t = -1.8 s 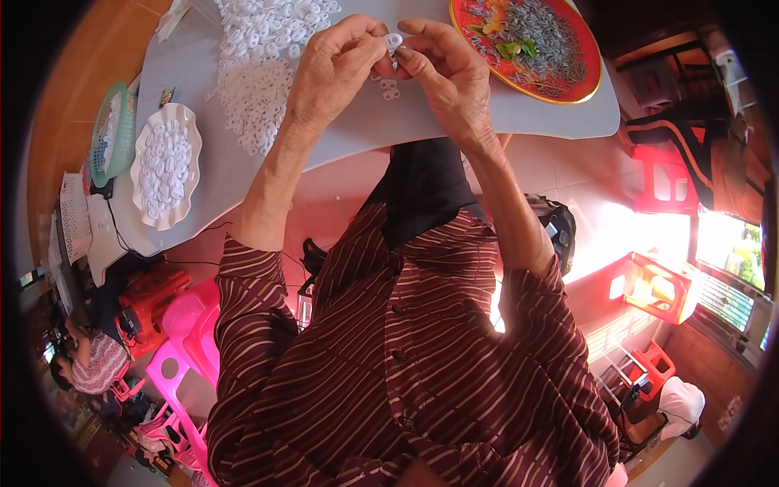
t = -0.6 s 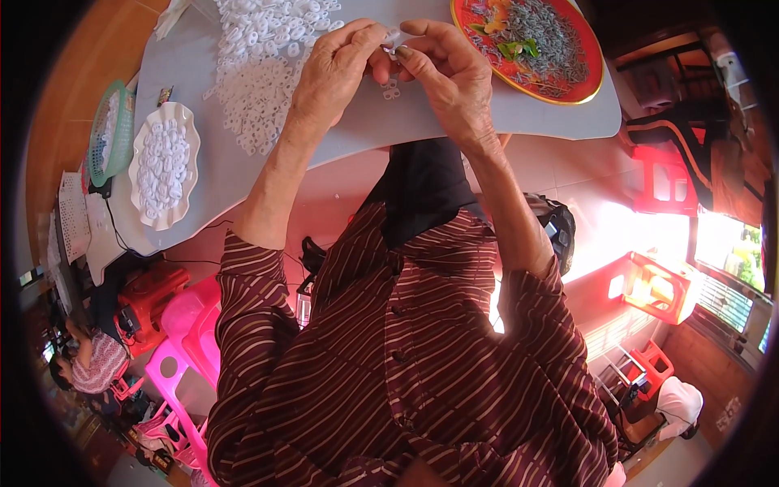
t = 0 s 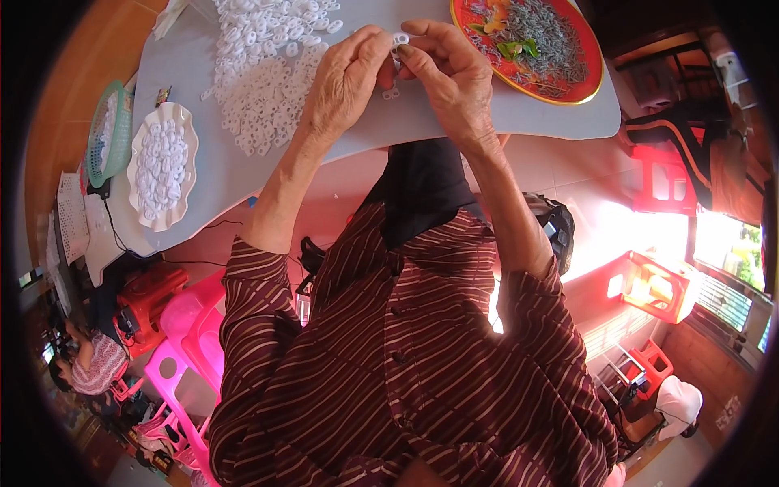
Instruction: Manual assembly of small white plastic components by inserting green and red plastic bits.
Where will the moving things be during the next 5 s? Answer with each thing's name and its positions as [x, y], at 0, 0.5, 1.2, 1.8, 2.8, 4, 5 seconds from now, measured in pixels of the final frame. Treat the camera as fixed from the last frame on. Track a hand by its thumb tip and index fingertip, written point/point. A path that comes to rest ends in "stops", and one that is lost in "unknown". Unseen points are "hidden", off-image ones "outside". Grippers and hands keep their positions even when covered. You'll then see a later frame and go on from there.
white plastic hook assembly: [399, 41] [395, 45] [400, 56] [404, 51] outside hidden hidden
left hand: [388, 36]/[387, 50] [380, 34]/[380, 48] [385, 46]/[383, 58] [387, 43]/[393, 64] [313, 67]/[332, 66] [359, 65]/[365, 64] [355, 71]/[357, 66]
right hand: [407, 51]/[408, 28] [393, 63]/[397, 32] [395, 65]/[400, 52] [402, 59]/[403, 50] outside [401, 40]/[389, 32] outside

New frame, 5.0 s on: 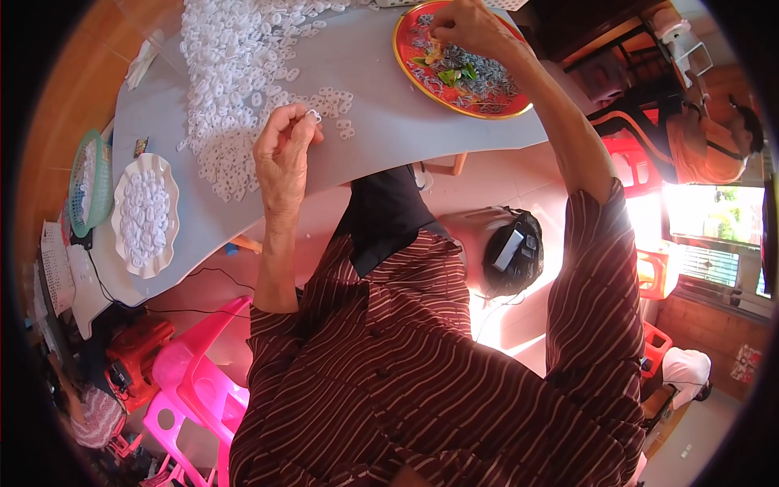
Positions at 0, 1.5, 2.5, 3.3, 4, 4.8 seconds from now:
flat white plastic plate with holes: [314, 116] [312, 119] [319, 113] [324, 109] [332, 104] [334, 101]
small metal pin: hidden [334, 100] [321, 109] [328, 104] [331, 102] hidden
left hand: [309, 119]/[311, 113] [309, 121]/[313, 119] [320, 123]/[316, 123] [322, 119]/[324, 117] [296, 96]/[292, 89] [307, 79]/[312, 70]
right hand: [438, 28]/[438, 26] [339, 89]/[333, 84] [327, 108]/[324, 99] [332, 95]/[329, 107] [333, 105]/[332, 106] [337, 104]/[336, 99]

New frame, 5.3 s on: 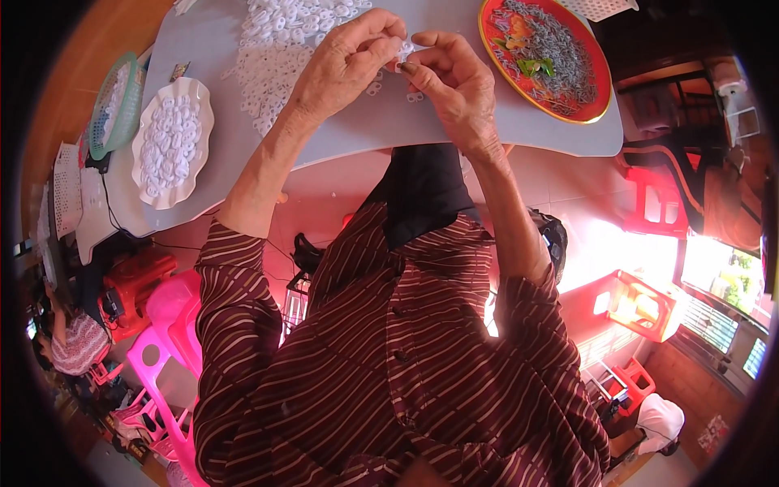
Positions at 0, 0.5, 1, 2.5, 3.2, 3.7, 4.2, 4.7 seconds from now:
left hand: [393, 40]/[395, 38] [390, 41]/[396, 39] [394, 46]/[398, 44] [401, 51]/[397, 66] [403, 53]/[398, 78] [397, 55]/[400, 78] [401, 56]/[404, 83] [397, 53]/[397, 65]
right hand: [409, 68]/[417, 44] [406, 70]/[415, 44] [409, 71]/[415, 46] [402, 77]/[412, 59] [406, 75]/[416, 65] [400, 76]/[410, 65] [406, 75]/[414, 66] [421, 64]/[410, 56]

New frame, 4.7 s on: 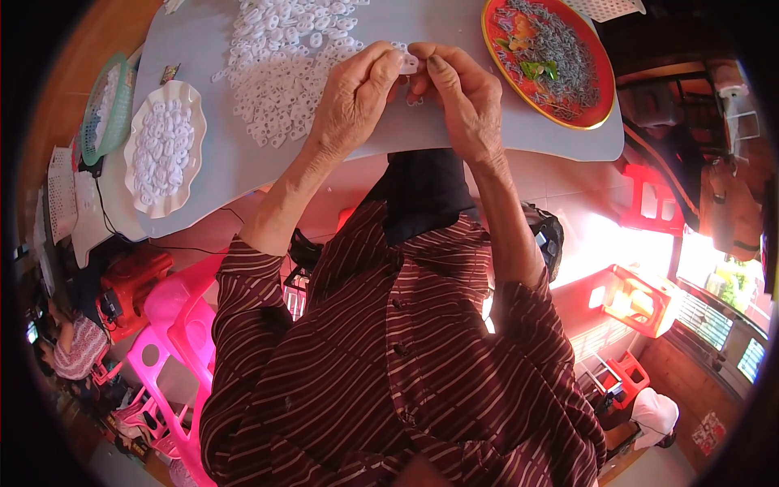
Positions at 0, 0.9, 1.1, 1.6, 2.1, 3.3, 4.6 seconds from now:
flat white plastic plate with holes: [409, 65] [411, 64] outside hidden hidden hidden hidden
left hand: [398, 54]/[398, 65] [405, 70]/[405, 75] [398, 62]/[398, 63] [359, 52]/[377, 63] [354, 54]/[374, 67] [369, 50]/[370, 54] [375, 65]/[382, 65]
right hand: [423, 66]/[412, 57] [424, 65]/[420, 75] [481, 1]/[469, 9] outside outside [396, 44]/[384, 35] [522, 10]/[518, 6]

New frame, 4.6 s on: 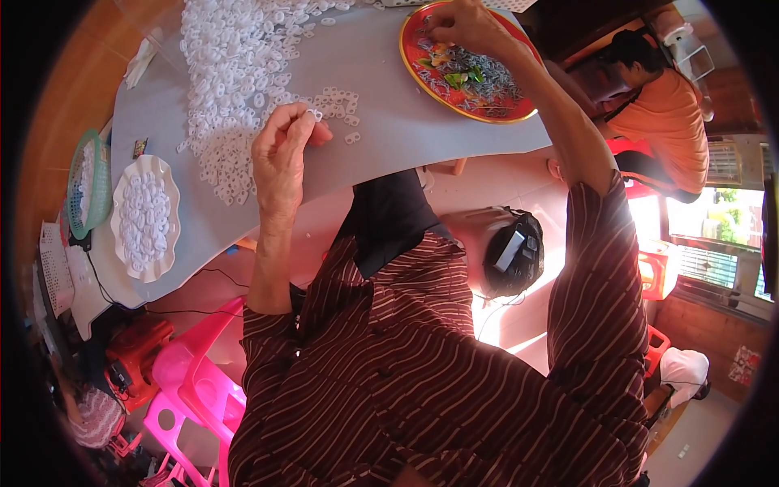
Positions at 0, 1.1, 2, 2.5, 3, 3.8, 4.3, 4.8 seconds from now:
flat white plastic plate with holes: [315, 114] [319, 114] [324, 113] [335, 120] [330, 120] [331, 112] stops
small metal pin: hidden [331, 94] [324, 107] [333, 114] [329, 115] hidden hidden hidden
left hand: [306, 118]/[313, 116] [311, 115]/[319, 117] [318, 115]/[320, 119] [327, 119]/[332, 121] [322, 122]/[323, 124] [244, 98]/[242, 95] [252, 97]/[254, 86] [262, 105]/[260, 96]
right hand: [434, 25]/[430, 23] [339, 87]/[333, 89] [329, 101]/[325, 88] [334, 104]/[334, 111] [335, 98]/[333, 107] [333, 103]/[333, 109] [328, 112]/[329, 113] [330, 109]/[325, 109]

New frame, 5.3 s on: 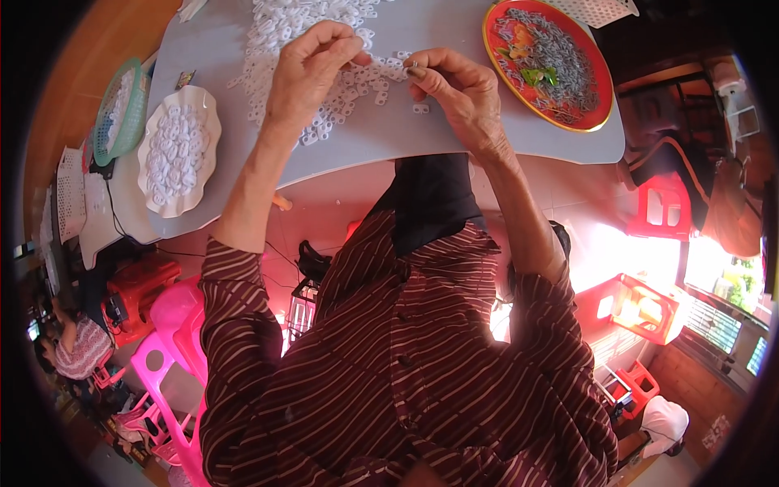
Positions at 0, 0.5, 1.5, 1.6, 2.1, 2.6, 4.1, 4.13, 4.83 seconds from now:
white oval plastic cover: [363, 43] [399, 45] [406, 60] [403, 60] hidden hidden hidden hidden hidden
left hand: [356, 39]/[358, 43] [391, 46]/[397, 70] [395, 59]/[394, 70] [390, 56]/[388, 69] [396, 63]/[391, 80] [398, 65]/[398, 86] [309, 61]/[334, 67] [310, 61]/[336, 67] [330, 61]/[350, 73]
right hand: [412, 72]/[408, 70] [427, 61]/[416, 56] [411, 72]/[409, 52] [405, 77]/[405, 56] [399, 86]/[409, 71] [404, 89]/[415, 79] [373, 32]/[369, 25] [370, 34]/[368, 27] [390, 50]/[388, 40]

